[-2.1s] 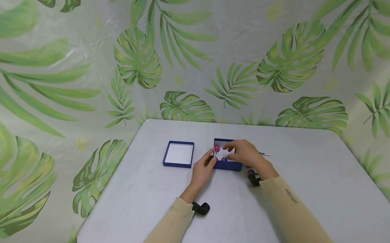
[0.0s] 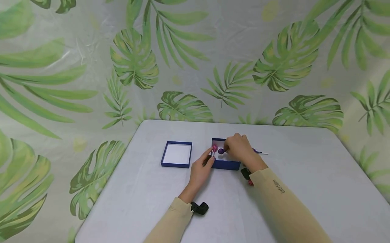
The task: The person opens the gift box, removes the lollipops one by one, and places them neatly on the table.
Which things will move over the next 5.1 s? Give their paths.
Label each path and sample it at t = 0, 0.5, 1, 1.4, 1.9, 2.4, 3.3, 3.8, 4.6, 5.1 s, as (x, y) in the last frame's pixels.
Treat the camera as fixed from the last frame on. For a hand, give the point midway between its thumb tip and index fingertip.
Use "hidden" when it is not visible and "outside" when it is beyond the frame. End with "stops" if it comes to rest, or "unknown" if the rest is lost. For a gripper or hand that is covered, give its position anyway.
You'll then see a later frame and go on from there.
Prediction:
purple lollipop: (221, 151) (224, 145) (232, 142) (239, 143) (249, 149) (254, 155) (255, 160) stops
right hand: (228, 150) (231, 143) (239, 142) (247, 143) (255, 150) (260, 155) (262, 159) (264, 157) (251, 147) (237, 144)

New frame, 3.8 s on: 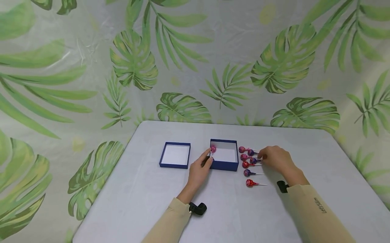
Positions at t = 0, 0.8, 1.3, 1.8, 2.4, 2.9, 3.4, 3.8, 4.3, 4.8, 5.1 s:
pink lollipop: (213, 148) (213, 148) (213, 148) (213, 148) (213, 148) (213, 149) (213, 149) (213, 150) (214, 146) (215, 143) (217, 141)
right hand: (262, 158) (249, 148) (235, 144) (221, 146) (217, 146) (214, 146) (214, 148) (215, 149) (217, 147) (222, 145) (225, 144)

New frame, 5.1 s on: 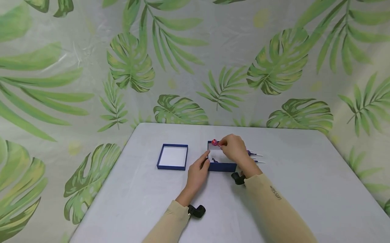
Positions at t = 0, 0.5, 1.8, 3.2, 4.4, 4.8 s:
pink lollipop: (215, 142) (227, 145) (251, 162) (252, 169) stops
right hand: (222, 145) (235, 147) (260, 163) (259, 170) (247, 154) (235, 151)

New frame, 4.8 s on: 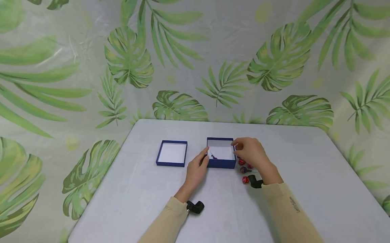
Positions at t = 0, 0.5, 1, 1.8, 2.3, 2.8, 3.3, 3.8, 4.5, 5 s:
purple lollipop: (215, 158) (215, 158) (215, 158) (214, 158) (213, 159) (211, 156) (212, 152) (217, 149) (230, 151) (240, 152)
right hand: (234, 149) (224, 150) (218, 152) (218, 158) (219, 158) (218, 155) (219, 152) (223, 149) (236, 151) (245, 152)

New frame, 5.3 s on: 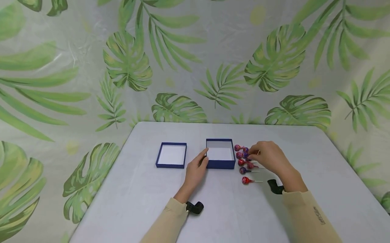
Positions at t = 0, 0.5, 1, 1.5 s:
purple lollipop: (245, 155) (251, 164) (254, 173) (254, 176)
right hand: (251, 156) (259, 165) (260, 173) (260, 176)

